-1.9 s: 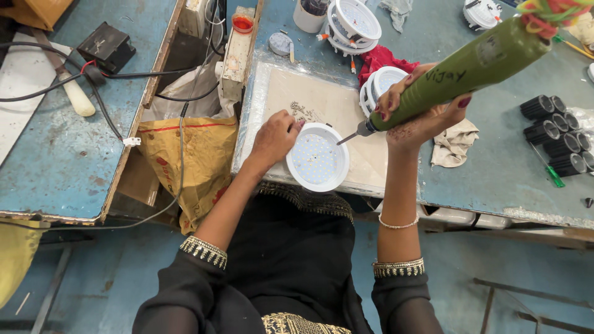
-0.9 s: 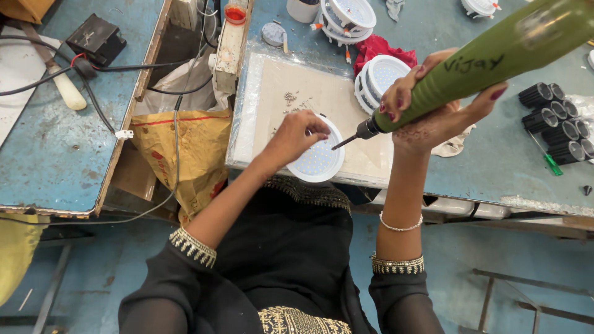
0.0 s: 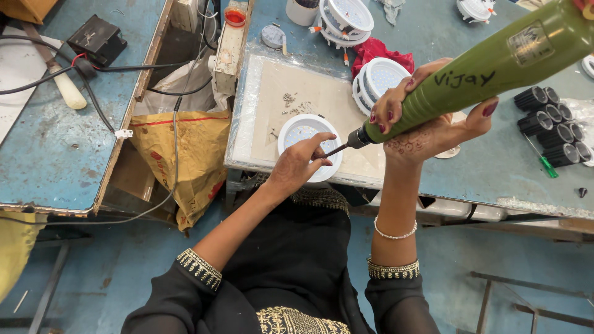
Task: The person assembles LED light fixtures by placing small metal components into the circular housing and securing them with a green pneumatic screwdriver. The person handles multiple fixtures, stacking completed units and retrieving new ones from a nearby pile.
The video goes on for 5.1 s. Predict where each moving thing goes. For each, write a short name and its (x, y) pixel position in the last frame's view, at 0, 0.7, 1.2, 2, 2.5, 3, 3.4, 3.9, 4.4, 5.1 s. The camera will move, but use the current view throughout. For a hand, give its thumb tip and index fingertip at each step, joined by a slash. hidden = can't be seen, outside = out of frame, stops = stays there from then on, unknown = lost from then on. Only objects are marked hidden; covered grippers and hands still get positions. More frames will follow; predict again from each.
green pneumatic screwdriver: (469, 79) (474, 91) (450, 97) (460, 102) (461, 106) (442, 123) (432, 127) (425, 135) (431, 124) (423, 82)
left hand: (329, 164)/(332, 136) (327, 160)/(325, 130) (293, 123)/(279, 127) (314, 169)/(314, 165) (315, 172)/(313, 171) (298, 131)/(283, 130) (296, 124)/(284, 135) stops
right hand: (508, 104)/(421, 92) (533, 112)/(439, 102) (419, 115)/(401, 106) (431, 108)/(416, 102) (423, 116)/(412, 108) (406, 128)/(404, 118) (398, 133)/(396, 122) (380, 133)/(389, 127) (386, 124)/(397, 117) (385, 85)/(396, 77)

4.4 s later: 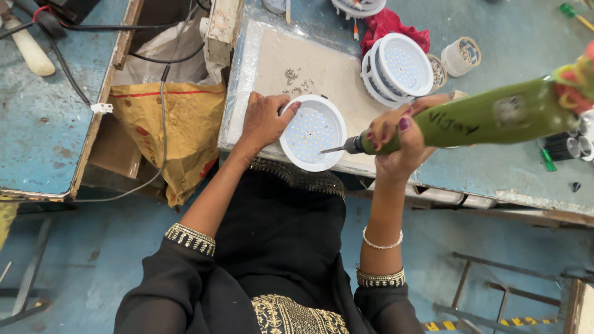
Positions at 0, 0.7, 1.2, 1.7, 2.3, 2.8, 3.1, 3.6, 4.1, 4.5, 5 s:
green pneumatic screwdriver: (458, 122) (455, 72) (448, 75) (432, 41) (431, 43) (419, 42) (419, 38) (426, 81) (421, 98) (408, 110) outside
right hand: (406, 118)/(418, 109) (410, 71)/(423, 61) (399, 75)/(410, 70) (377, 48)/(390, 38) (377, 49)/(390, 37) (363, 40)/(370, 38) (362, 40)/(371, 35) (362, 85)/(378, 77) (359, 93)/(376, 89) (347, 103)/(366, 99) outside

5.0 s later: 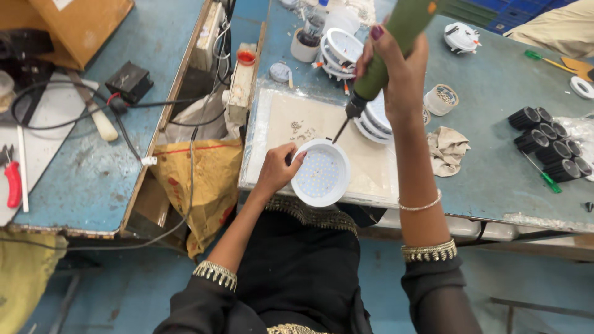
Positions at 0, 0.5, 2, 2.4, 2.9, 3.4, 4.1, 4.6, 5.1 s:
green pneumatic screwdriver: (394, 42) (349, 6) (349, 6) (349, 6) (349, 6) (349, 6) (349, 6) (325, 39) (391, 72)
round white LED fixture: (319, 173) (322, 163) (77, 175) stops
round white LED fixture: (381, 109) (381, 109) (422, 118) (337, 163) (315, 163) (318, 171) (318, 178) stops
left hand: (305, 154)/(293, 159) (291, 148)/(283, 162) unknown
right hand: (380, 29)/(378, 32) (344, 151)/(341, 146) (412, 141)/(429, 138) (347, 193)/(356, 186) (344, 171)/(349, 148) (340, 165)/(336, 158) (392, 74)/(403, 54) (334, 11)/(327, 18) (428, 30)/(387, 63)

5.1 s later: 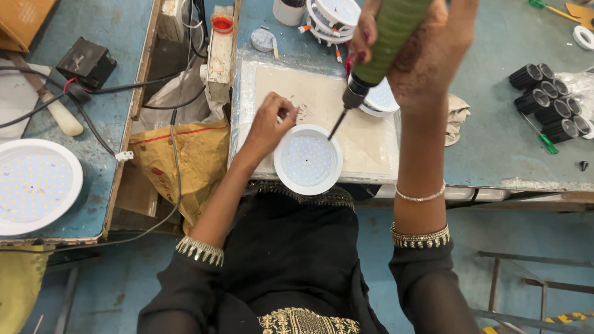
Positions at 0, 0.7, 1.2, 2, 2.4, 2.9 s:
green pneumatic screwdriver: (390, 39) (400, 58) (402, 58) (372, 91) (371, 95) (364, 102)
left hand: (299, 113)/(293, 115) (310, 164)/(311, 159) (303, 164)/(302, 157) (283, 133)/(278, 141) stops
right hand: outside/(386, 32) (485, 65)/(373, 67) (486, 62)/(366, 71) (375, 122)/(326, 102) (373, 124)/(325, 107) (362, 132)/(317, 112)

